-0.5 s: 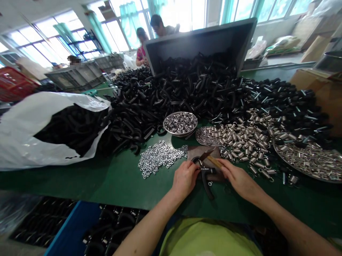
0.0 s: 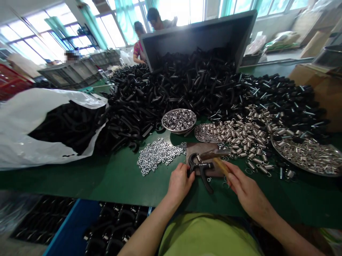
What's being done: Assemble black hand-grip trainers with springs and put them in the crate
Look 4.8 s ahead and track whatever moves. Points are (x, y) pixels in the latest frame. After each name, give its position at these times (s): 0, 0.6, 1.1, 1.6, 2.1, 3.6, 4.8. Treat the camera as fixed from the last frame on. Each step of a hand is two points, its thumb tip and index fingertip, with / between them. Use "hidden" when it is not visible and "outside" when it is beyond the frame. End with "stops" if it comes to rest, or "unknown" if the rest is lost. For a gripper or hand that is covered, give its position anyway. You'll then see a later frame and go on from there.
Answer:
black hand-grip trainer: (200, 169) (193, 165) (202, 167) (201, 167) (201, 167) (206, 167) (206, 168)
wooden-handled hammer: (222, 166) (257, 188) (249, 182) (249, 182) (249, 182) (255, 187) (256, 183)
left hand: (192, 172)/(191, 171) (195, 167)/(196, 162) (201, 171)/(202, 164) (199, 136)/(199, 136) (201, 137)/(200, 137) (203, 164)/(202, 164) (204, 163)/(202, 164)
right hand: (226, 175)/(219, 165) (260, 196)/(255, 182) (215, 139)/(213, 140) (212, 135)/(212, 136) (210, 147)/(208, 148) (256, 193)/(256, 184) (258, 189)/(257, 183)

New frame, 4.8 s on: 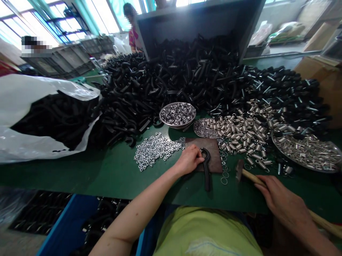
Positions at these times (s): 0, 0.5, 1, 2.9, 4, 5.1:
black hand-grip trainer: (205, 164) (204, 162) (205, 164) (120, 166) hidden (115, 177)
wooden-handled hammer: (255, 179) (235, 141) (214, 150) hidden (273, 189) (273, 189)
black slotted grip handle: hidden hidden hidden hidden (221, 97) (181, 147)
left hand: (203, 159)/(201, 160) (202, 158)/(200, 158) (202, 159)/(199, 158) (120, 172)/(119, 173) (227, 93)/(224, 93) (178, 149)/(182, 143)
right hand: (257, 185)/(256, 179) (233, 148)/(226, 136) (221, 154)/(214, 145) unknown

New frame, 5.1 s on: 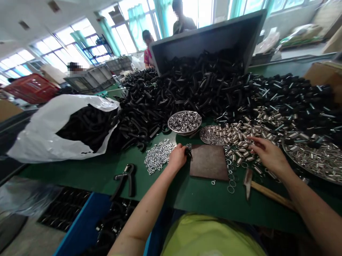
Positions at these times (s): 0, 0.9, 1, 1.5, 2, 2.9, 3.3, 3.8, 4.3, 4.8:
black slotted grip handle: (188, 153) (192, 180) (194, 184) (196, 184) (200, 189) (200, 190) (207, 194) (212, 196) (210, 192) (213, 188)
steel coil spring: hidden (225, 172) (222, 176) (228, 177) (226, 180) (218, 180) (217, 177) (223, 182) (218, 172) (217, 170)
left hand: (184, 155)/(189, 150) (202, 175)/(202, 170) (206, 180)/(205, 176) (195, 184)/(201, 180) (197, 184)/(200, 184) (208, 186)/(210, 184) (223, 192)/(218, 187) (228, 201)/(224, 190) (216, 175)/(221, 185) (218, 178)/(219, 185)

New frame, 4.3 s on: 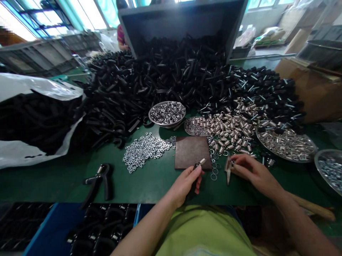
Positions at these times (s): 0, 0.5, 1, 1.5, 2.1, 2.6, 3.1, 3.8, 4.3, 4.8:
black slotted grip handle: (194, 183) (197, 179) (187, 176) (183, 173) (185, 172) (183, 171) (181, 169) (186, 158) stops
steel coil spring: (201, 162) (201, 161) (188, 157) (181, 154) (182, 153) (179, 153) (176, 152) (190, 147) (193, 148) (192, 148)
black adjustment knob screw: hidden hidden hidden hidden (234, 124) (193, 161) (191, 161) hidden hidden hidden
left hand: (200, 165)/(205, 174) (202, 168)/(203, 175) (189, 158)/(197, 168) (181, 156)/(189, 164) (183, 154)/(186, 161) (181, 156)/(183, 162) (180, 156)/(182, 161) (195, 163)/(186, 151) stops
right hand: (233, 166)/(233, 168) (203, 168)/(197, 165) (236, 151)/(233, 151) (242, 119)/(237, 119) (231, 129)/(229, 123) (189, 164)/(194, 162) (190, 163)/(187, 157) (192, 143)/(193, 148) (192, 131)/(190, 132) (190, 152)/(186, 152)

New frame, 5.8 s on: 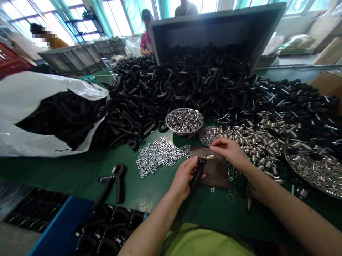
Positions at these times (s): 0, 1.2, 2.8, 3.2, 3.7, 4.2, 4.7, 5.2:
wooden-handled hammer: (253, 196) hidden hidden hidden (281, 211) stops
black slotted grip handle: (198, 173) (205, 177) (205, 172) (222, 184) (223, 186) (219, 200) (211, 199) (213, 208)
steel coil spring: (210, 156) (212, 166) (212, 158) (215, 160) (220, 163) (214, 173) (206, 173) (210, 179)
black adjustment knob screw: hidden hidden (213, 174) (233, 174) (240, 179) (238, 195) (218, 187) hidden
black hooked grip handle: hidden hidden hidden hidden (138, 131) (197, 175) (194, 173) (198, 186)
left hand: (199, 160)/(200, 160) (212, 187)/(208, 166) (221, 183)/(205, 167) (168, 152)/(174, 144) (138, 131)/(141, 130) (227, 201)/(206, 174) (217, 192)/(202, 161) (220, 208)/(206, 171)
right hand: (210, 146)/(210, 147) (225, 173)/(223, 172) unknown

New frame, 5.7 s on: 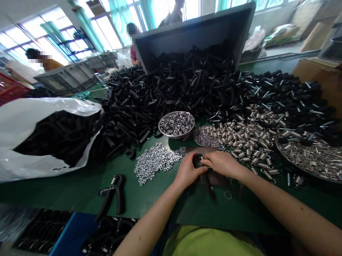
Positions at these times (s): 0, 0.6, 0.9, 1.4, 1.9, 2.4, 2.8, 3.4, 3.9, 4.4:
wooden-handled hammer: (243, 186) (243, 186) (243, 186) (243, 186) (254, 189) (262, 191) (215, 162) (217, 179) (262, 196) (258, 194)
black slotted grip handle: (207, 181) (207, 180) (207, 180) (207, 180) (207, 181) (207, 180) (208, 181) (209, 184) (190, 174) (193, 174)
black adjustment knob screw: hidden (214, 168) (214, 168) (214, 168) (214, 169) (214, 169) (215, 170) (196, 168) (180, 167) (189, 166)
black hooked grip handle: (196, 161) (193, 171) (193, 171) (193, 171) (196, 166) (197, 158) (196, 160) (195, 164) (201, 172) (208, 176)
left hand: (206, 169)/(199, 153) (198, 140)/(200, 138) (201, 137)/(203, 138) (196, 151)/(197, 150) (198, 164)/(197, 166) (203, 166)/(200, 166) (200, 172)/(201, 168) (193, 178)/(195, 168) (199, 174)/(200, 167) (203, 181)/(201, 169)
right hand: (202, 157)/(207, 161) (204, 134)/(203, 135) (211, 136)/(210, 137) (205, 152)/(201, 150) (204, 158)/(198, 156) (270, 198)/(271, 194) (223, 164)/(215, 156) (226, 180)/(217, 168) (270, 205)/(262, 190) (219, 145)/(217, 146)

